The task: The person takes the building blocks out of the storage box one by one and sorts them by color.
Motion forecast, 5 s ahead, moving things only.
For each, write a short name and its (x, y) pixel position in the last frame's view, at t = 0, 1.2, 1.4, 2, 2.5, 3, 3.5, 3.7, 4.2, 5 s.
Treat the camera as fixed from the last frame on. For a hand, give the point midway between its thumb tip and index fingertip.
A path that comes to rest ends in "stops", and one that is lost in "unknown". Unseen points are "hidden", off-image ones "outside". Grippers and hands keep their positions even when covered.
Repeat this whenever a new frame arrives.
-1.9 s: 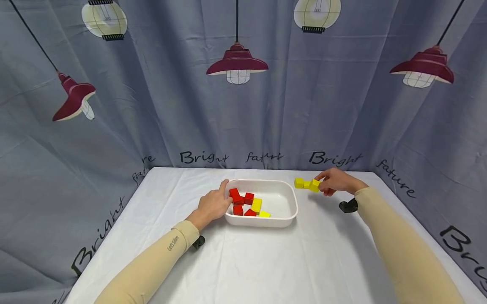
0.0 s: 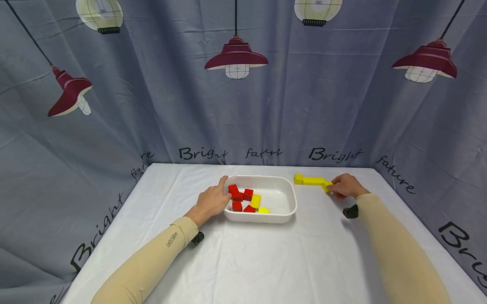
right hand: (336, 187) (334, 183) (333, 182) (319, 180) (303, 184) (290, 186) (280, 190) (276, 192) (266, 196) (264, 199)

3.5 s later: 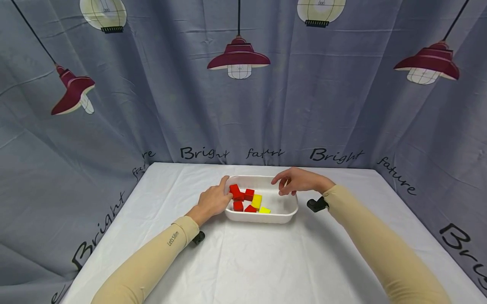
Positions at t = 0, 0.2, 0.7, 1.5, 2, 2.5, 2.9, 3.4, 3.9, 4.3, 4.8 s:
flat yellow rectangular block: (256, 201) (256, 201) (256, 201) (256, 201) (258, 201) (259, 200) (259, 200) (259, 200) (260, 199) (263, 194) (269, 186)
right hand: (282, 190) (277, 192) (267, 196) (265, 199) (269, 198) (270, 197) (269, 198) (270, 198) (271, 198) (274, 193) (281, 185)

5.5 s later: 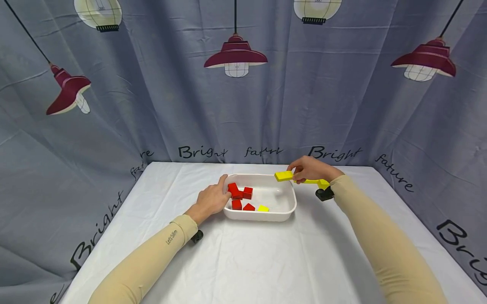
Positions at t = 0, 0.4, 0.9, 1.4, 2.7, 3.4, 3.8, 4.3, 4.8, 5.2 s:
flat yellow rectangular block: (284, 176) (294, 176) (302, 180) (303, 186) stops
right hand: (296, 176) (307, 177) (314, 182) (315, 187) (316, 187) (315, 186) (315, 186) (312, 181) (302, 182) (294, 183)

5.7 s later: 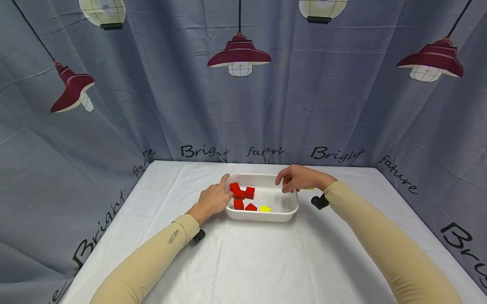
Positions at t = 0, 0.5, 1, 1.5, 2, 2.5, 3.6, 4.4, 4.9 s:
yellow cube block: (265, 209) (265, 209) (265, 209) (265, 209) (263, 209) (264, 207) (280, 189) (301, 181) (313, 183)
right hand: (286, 189) (276, 197) (269, 207) (269, 211) (269, 212) (270, 210) (286, 189) (308, 181) (320, 182)

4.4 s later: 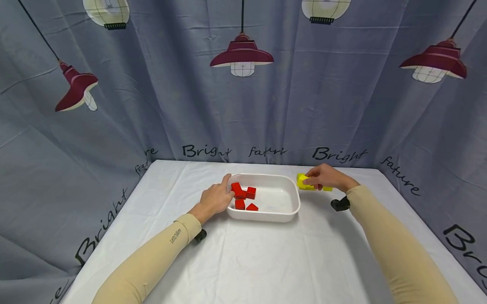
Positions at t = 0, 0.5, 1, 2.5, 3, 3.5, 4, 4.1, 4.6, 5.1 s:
yellow cube block: (303, 182) (315, 183) (319, 188) (322, 191) stops
right hand: (310, 181) (322, 183) (327, 190) (333, 195) (334, 194) (322, 188) (305, 184) (301, 182) (285, 177) (274, 179)

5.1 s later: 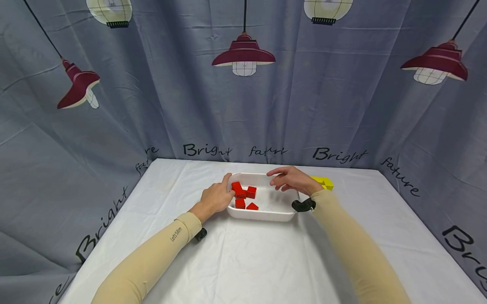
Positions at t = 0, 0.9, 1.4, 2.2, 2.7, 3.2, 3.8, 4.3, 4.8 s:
red cube block: (251, 192) (251, 192) (251, 192) (251, 192) (253, 193) (254, 193) (255, 189) (260, 184) (274, 182)
right hand: (275, 179) (266, 186) (263, 192) (261, 194) (261, 193) (262, 193) (263, 189) (268, 185) (282, 183)

